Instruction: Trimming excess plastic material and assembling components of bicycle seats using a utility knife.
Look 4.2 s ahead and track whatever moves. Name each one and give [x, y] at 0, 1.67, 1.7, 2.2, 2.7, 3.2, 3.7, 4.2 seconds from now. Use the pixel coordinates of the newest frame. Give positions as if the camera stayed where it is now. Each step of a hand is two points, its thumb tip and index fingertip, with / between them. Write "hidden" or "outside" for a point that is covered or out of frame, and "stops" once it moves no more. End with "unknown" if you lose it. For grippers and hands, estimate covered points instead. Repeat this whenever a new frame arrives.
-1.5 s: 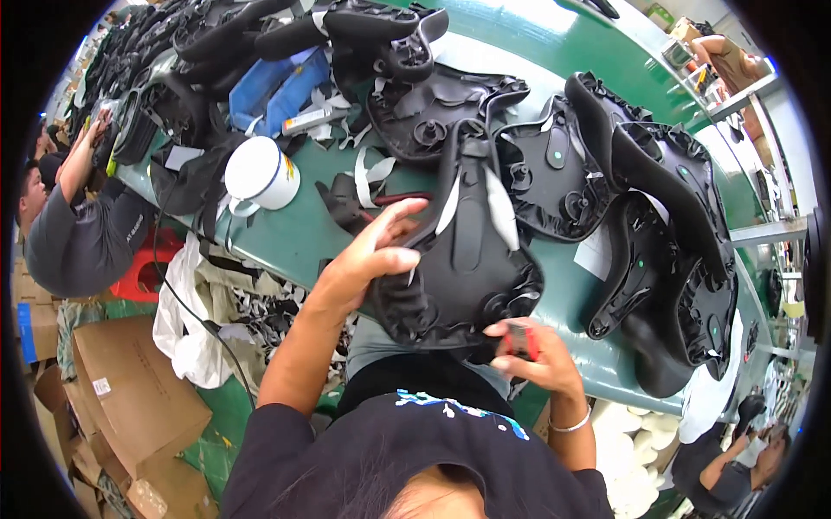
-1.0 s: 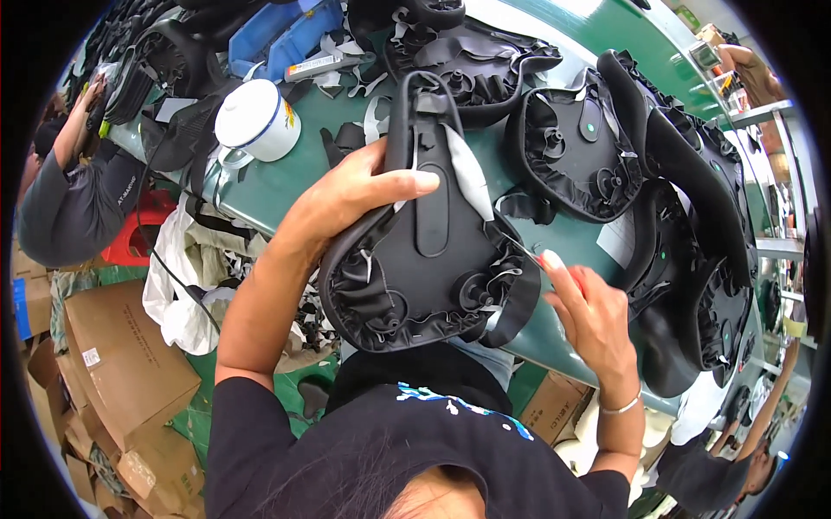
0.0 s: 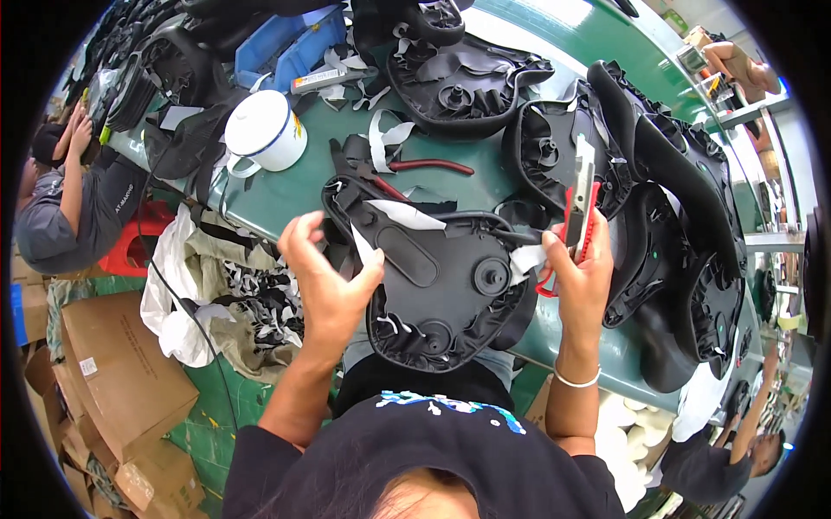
red utility knife: [578, 208] [568, 238] [556, 238] [559, 286] [511, 367] [578, 232] [524, 313] [572, 319]
black bicycle seat with white flaps: [435, 275] [474, 270] [471, 284] [458, 292] [457, 291] [448, 228] [454, 226] [441, 234]
black and grey strip of cover material: [525, 259] [490, 202] [487, 216] [491, 222] [317, 145] [311, 193] stops
left hand: [375, 254]/[336, 219] [410, 163]/[458, 197] [411, 182]/[456, 220] [456, 239]/[461, 214] [244, 104]/[251, 115] [454, 332]/[478, 314] [480, 289]/[484, 281] [523, 275]/[491, 274]
right hand: [546, 234]/[568, 199] [584, 254]/[573, 210] [579, 257]/[563, 216] [568, 314]/[564, 265] [511, 391]/[535, 348] [554, 252]/[579, 218] [528, 332]/[501, 299] [566, 341]/[591, 299]

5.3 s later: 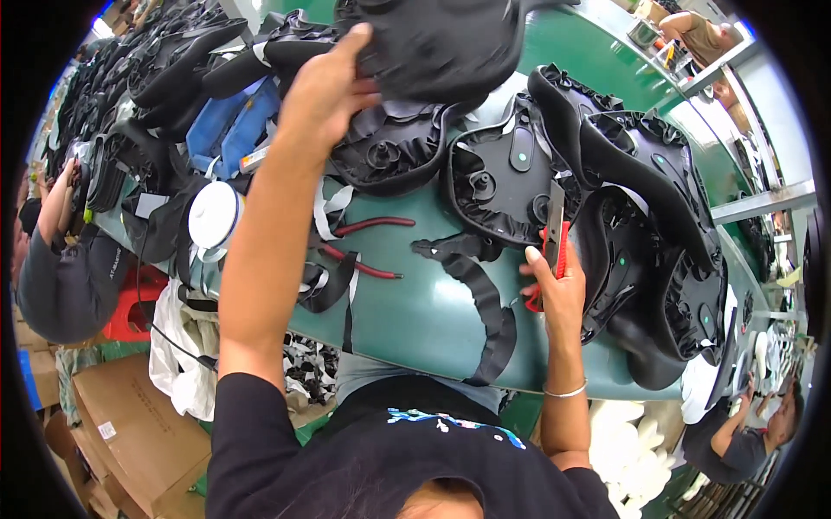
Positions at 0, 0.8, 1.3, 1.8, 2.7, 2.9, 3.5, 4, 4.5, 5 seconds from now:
red utility knife: [554, 240] [519, 307] [491, 372] [534, 249] [500, 313] [510, 366] [503, 313] [499, 306] [492, 283] [507, 306]
black bicycle seat with green sticker: [506, 175] [413, 299] [402, 317] [419, 331] [424, 339] [422, 335] [413, 329] [417, 297] [402, 340] [415, 342]
black and grey strip of cover material: hidden hidden hidden hidden [463, 308] [461, 300] [455, 265] [430, 224] [366, 310] [425, 298]
left hand: [380, 39]/[395, 59] [418, 218]/[416, 219] [374, 244]/[378, 241] [369, 284]/[338, 261] [472, 324]/[445, 321] [454, 291]/[454, 294] [472, 272]/[466, 267] [414, 220]/[397, 229] [281, 271]/[336, 330] [446, 253]/[445, 256]
right hand: [532, 251]/[541, 237] [525, 330]/[517, 292] [487, 385]/[504, 344] [503, 283]/[519, 237] [516, 345]/[505, 304] [506, 389]/[514, 348] [505, 345]/[503, 301] [504, 333]/[506, 289] [525, 309]/[498, 274] [516, 327]/[501, 281]

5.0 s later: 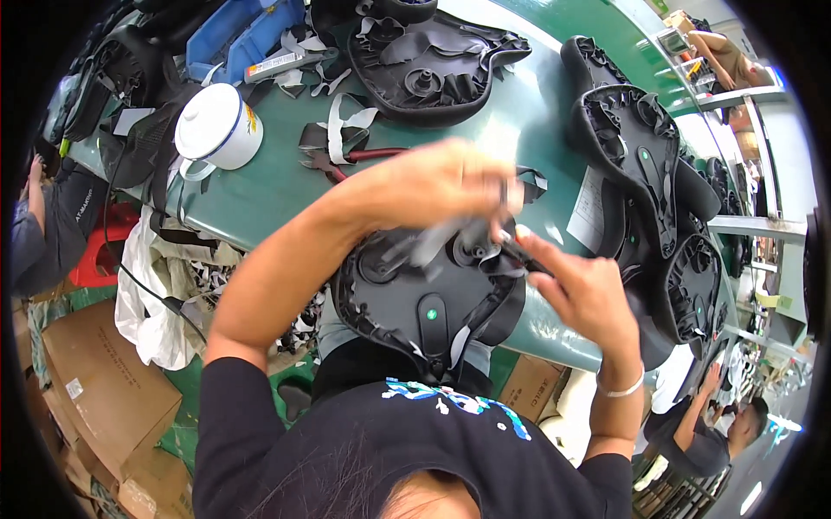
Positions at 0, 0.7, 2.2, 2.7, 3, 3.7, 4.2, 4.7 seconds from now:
red utility knife: [530, 259] [631, 254] [521, 285] [548, 217] [532, 221] [521, 244] [534, 232] [534, 279]
black bicycle seat with green sticker: [428, 288] [431, 238] hidden hidden hidden hidden hidden hidden
black bicycle seat with green sticker: [632, 145] [632, 145] [426, 250] [407, 269] [402, 274] [435, 269] [431, 260] [422, 252]
black and grey strip of cover material: hidden hidden hidden [501, 254] [488, 249] [493, 193] [467, 200] [373, 164]
left hand: [495, 187]/[487, 192] [425, 158]/[414, 150] [416, 169]/[410, 154] [349, 217]/[328, 190] [478, 262]/[477, 229] [495, 196]/[489, 179] [466, 185]/[458, 176] [278, 103]/[346, 120]
right hand: [535, 283]/[528, 232] [595, 251]/[620, 228] [515, 315]/[520, 273] [520, 245]/[550, 196] [504, 260]/[544, 196] [520, 269]/[533, 220] [537, 250]/[532, 204] [546, 296]/[541, 253]

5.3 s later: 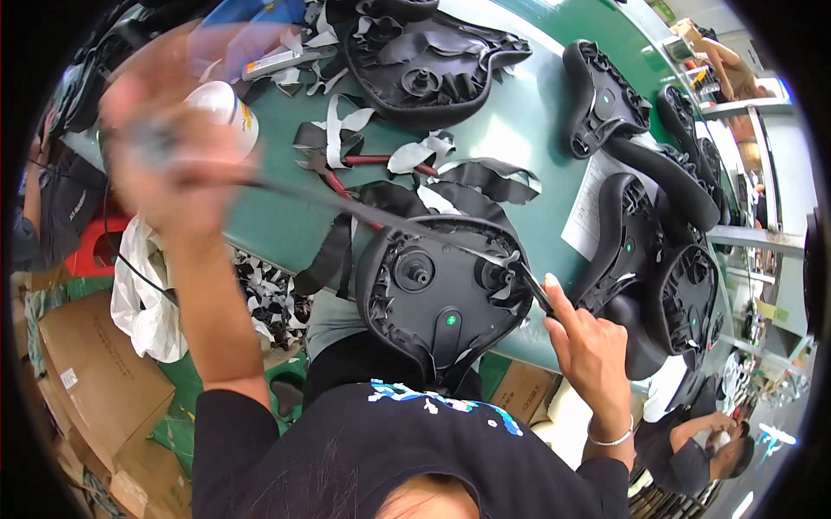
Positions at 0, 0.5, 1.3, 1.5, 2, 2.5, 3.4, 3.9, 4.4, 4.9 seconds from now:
red utility knife: [540, 296] [533, 337] [670, 95] [658, 105] [672, 89] [568, 266] [530, 263] [544, 260] [511, 314] [510, 289]
black bicycle seat with green sticker: [444, 292] [462, 297] outside outside outside hidden hidden hidden hidden hidden
black bicycle seat with green sticker: hidden hidden [661, 78] [658, 89] [639, 21] [465, 220] [428, 253] [423, 277] [435, 274] [442, 240]
black and grey strip of cover material: [299, 195] [490, 132] hidden hidden hidden hidden hidden hidden hidden hidden
black and grey strip of cover material: hidden hidden hidden hidden hidden hidden hidden [474, 252] [436, 196] [475, 158]
left hand: [218, 137]/[265, 163] [443, 67]/[451, 88] [518, 244]/[550, 214] [523, 229]/[542, 203] [518, 136]/[532, 137] [477, 174]/[470, 151] [420, 213]/[408, 185] [480, 258]/[466, 246] [421, 162]/[420, 178] [493, 154]/[485, 158]
right hand: [552, 324]/[551, 278] [518, 356]/[541, 314] [665, 78]/[670, 82] [648, 89]/[654, 95] [668, 68]/[665, 68] [535, 297]/[566, 256] [513, 275]/[552, 235] [515, 288]/[547, 233] [508, 339]/[519, 297] [512, 314]/[523, 268]

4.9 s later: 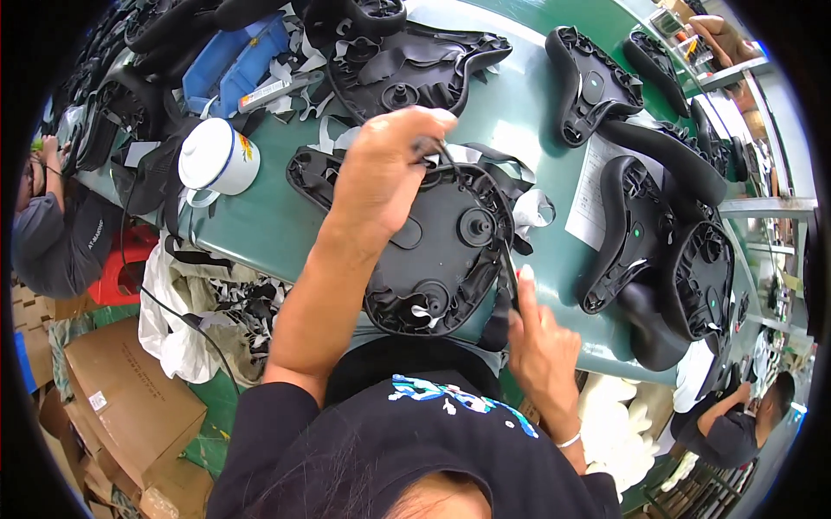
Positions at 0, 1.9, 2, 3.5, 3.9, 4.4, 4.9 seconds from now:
red utility knife: [514, 288] [557, 321] [552, 317] [565, 277] [683, 52] outside outside
black bicycle seat with green sticker: [431, 247] [460, 312] [454, 307] [469, 288] [611, 14] outside outside
black and grey strip of cover material: [452, 162] [513, 245] [508, 225] [328, 356] hidden hidden hidden
left hand: [468, 155]/[463, 160] [549, 200]/[553, 207] [535, 214]/[550, 222] [321, 392]/[371, 371] [499, 318]/[490, 292] [556, 252]/[539, 251] [551, 246]/[536, 248]
right hand: [519, 313]/[524, 265] [552, 340]/[559, 294] [549, 336]/[555, 290] [523, 293]/[560, 258] [648, 38]/[655, 44] outside outside

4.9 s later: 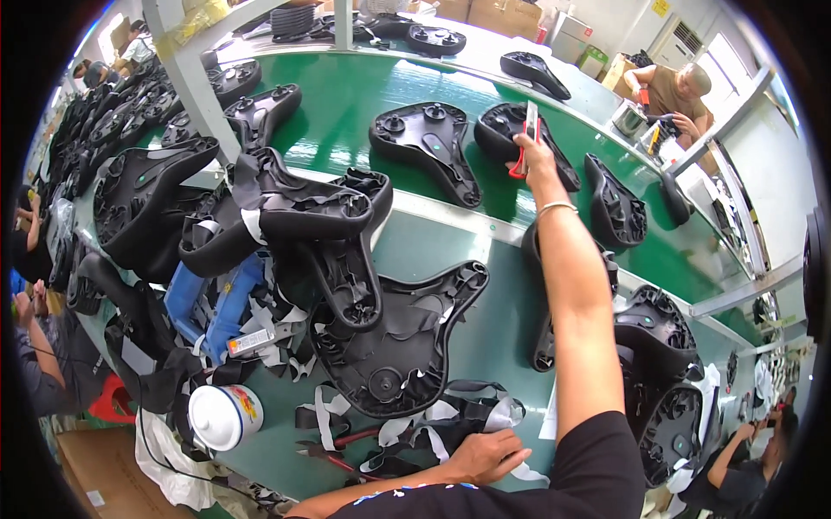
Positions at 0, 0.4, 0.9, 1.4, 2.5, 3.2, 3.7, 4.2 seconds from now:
red utility knife: [526, 143] [595, 195] [652, 210] [532, 489] [518, 479] [512, 485] [518, 503] [542, 502]
black bicycle seat with green sticker: [519, 138] [508, 265] [526, 296] stops
black bicycle seat with green sticker: [615, 205] [614, 192] [612, 180] [468, 463] [423, 514] [434, 511] [434, 505] [437, 500]
left hand: [527, 453]/[514, 453] [519, 446]/[509, 445] [528, 452]/[517, 450] [437, 468]/[436, 431] [391, 494]/[378, 484] [477, 488]/[456, 485] [441, 453]/[421, 428] [435, 461]/[410, 449]
right hand: [513, 135]/[519, 134] [587, 195]/[579, 186] [635, 200]/[637, 204] [506, 507]/[515, 484] [485, 499]/[528, 462] [518, 498]/[514, 485] [517, 510]/[520, 492] [528, 514]/[557, 488]

